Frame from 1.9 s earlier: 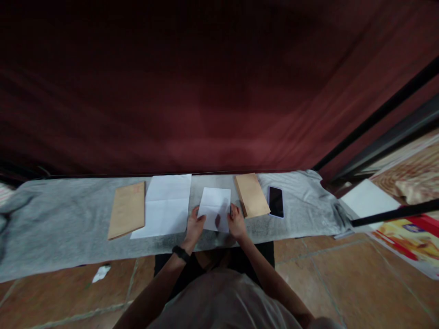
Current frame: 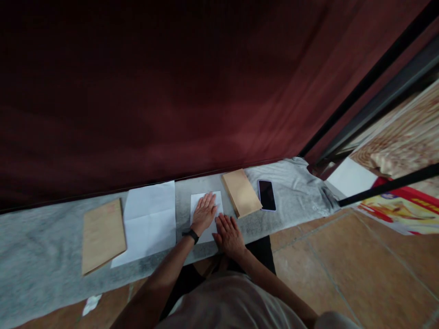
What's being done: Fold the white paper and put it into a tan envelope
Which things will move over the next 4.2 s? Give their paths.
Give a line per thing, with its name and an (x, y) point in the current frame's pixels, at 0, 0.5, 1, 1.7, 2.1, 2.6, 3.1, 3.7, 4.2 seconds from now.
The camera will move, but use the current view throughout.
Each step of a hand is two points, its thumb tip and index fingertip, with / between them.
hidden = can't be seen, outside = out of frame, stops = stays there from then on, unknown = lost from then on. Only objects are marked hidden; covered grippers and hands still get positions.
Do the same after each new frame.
left hand: (215, 207)/(215, 197) (197, 209)/(192, 197) (211, 233)/(212, 219) (213, 241)/(213, 227) (213, 248)/(219, 235) (213, 257)/(217, 241) (215, 258)/(214, 244) (204, 256)/(203, 239) (219, 230)/(217, 216)
right hand: (215, 235)/(217, 220) (215, 236)/(217, 219) (217, 234)/(217, 219) (211, 223)/(208, 212) (210, 213)/(208, 203) (209, 206)/(208, 196) (198, 226)/(195, 216) (213, 228)/(212, 216) (217, 231)/(215, 216)

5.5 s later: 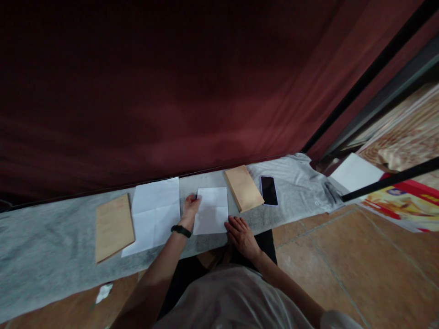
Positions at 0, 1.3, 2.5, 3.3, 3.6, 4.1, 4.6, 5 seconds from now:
right hand: (230, 234)/(225, 224) (231, 236)/(220, 231) (225, 211)/(229, 207) (214, 217)/(214, 205) (214, 217)/(216, 205) (213, 217)/(215, 204) (215, 216)/(216, 204) (220, 215)/(222, 203)

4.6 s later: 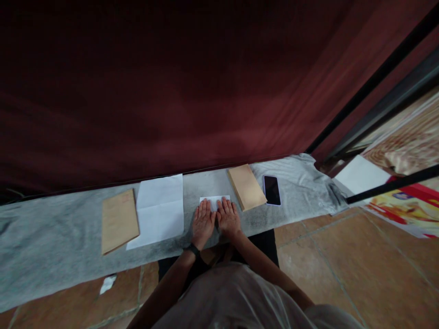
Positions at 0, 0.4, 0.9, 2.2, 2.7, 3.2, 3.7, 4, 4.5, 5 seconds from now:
right hand: (218, 214)/(218, 202) (223, 213)/(225, 201) (221, 230)/(220, 217) (224, 222)/(223, 211) (220, 211)/(221, 200) (223, 234)/(220, 221) (222, 232)/(219, 219) (222, 232)/(220, 219) (224, 226)/(222, 214) (228, 209)/(229, 201)

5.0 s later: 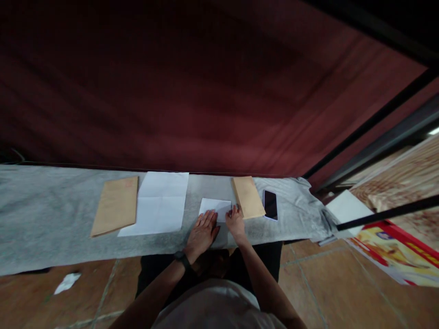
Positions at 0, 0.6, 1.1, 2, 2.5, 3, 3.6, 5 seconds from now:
folded white paper: (215, 210) (215, 199) (212, 214) stops
left hand: (217, 228)/(217, 216) (211, 207)/(214, 206) (216, 227)/(219, 228) (207, 231)/(207, 217) (209, 219)/(206, 206) (206, 221)/(205, 208) (208, 243)/(209, 225) (207, 243)/(209, 227)
right hand: (229, 214)/(230, 207) (226, 207)/(221, 202) (219, 227)/(215, 219) (219, 228)/(221, 215) (219, 228)/(220, 214) (211, 220)/(211, 209) (212, 221)/(212, 210) (211, 226)/(211, 214)

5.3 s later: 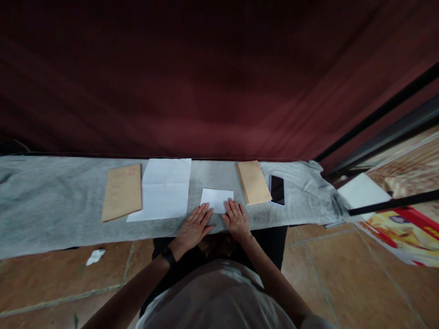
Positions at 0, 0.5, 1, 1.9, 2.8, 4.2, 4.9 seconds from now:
left hand: (212, 227)/(213, 211) (220, 221)/(220, 208) (225, 206)/(223, 193) (213, 205)/(209, 191) (206, 207)/(205, 196) (208, 203)/(209, 202) (205, 206)/(213, 206)
right hand: (224, 216)/(225, 203) (229, 218)/(229, 204) (228, 217)/(229, 204) (215, 224)/(217, 210) (226, 225)/(228, 211) (240, 204)/(239, 197) (228, 218)/(222, 211)

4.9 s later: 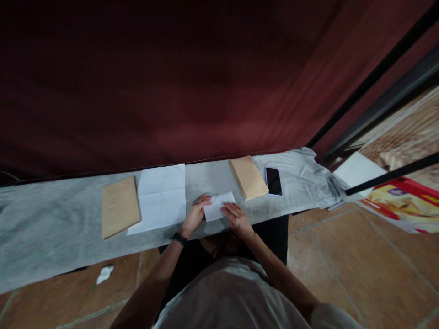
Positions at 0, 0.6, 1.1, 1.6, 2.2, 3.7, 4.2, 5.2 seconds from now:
left hand: (203, 208)/(211, 207) (223, 215)/(223, 203) (217, 221)/(220, 208) (210, 221)/(213, 210) (208, 216)/(212, 204) (216, 215)/(207, 200) (213, 215)/(208, 200) (206, 215)/(203, 203)
right hand: (228, 217)/(220, 210) (224, 219)/(218, 210) (227, 220)/(224, 208) (231, 216)/(230, 207) (214, 213)/(211, 203) (225, 210)/(227, 197) (214, 211)/(211, 200) (222, 211)/(222, 199)

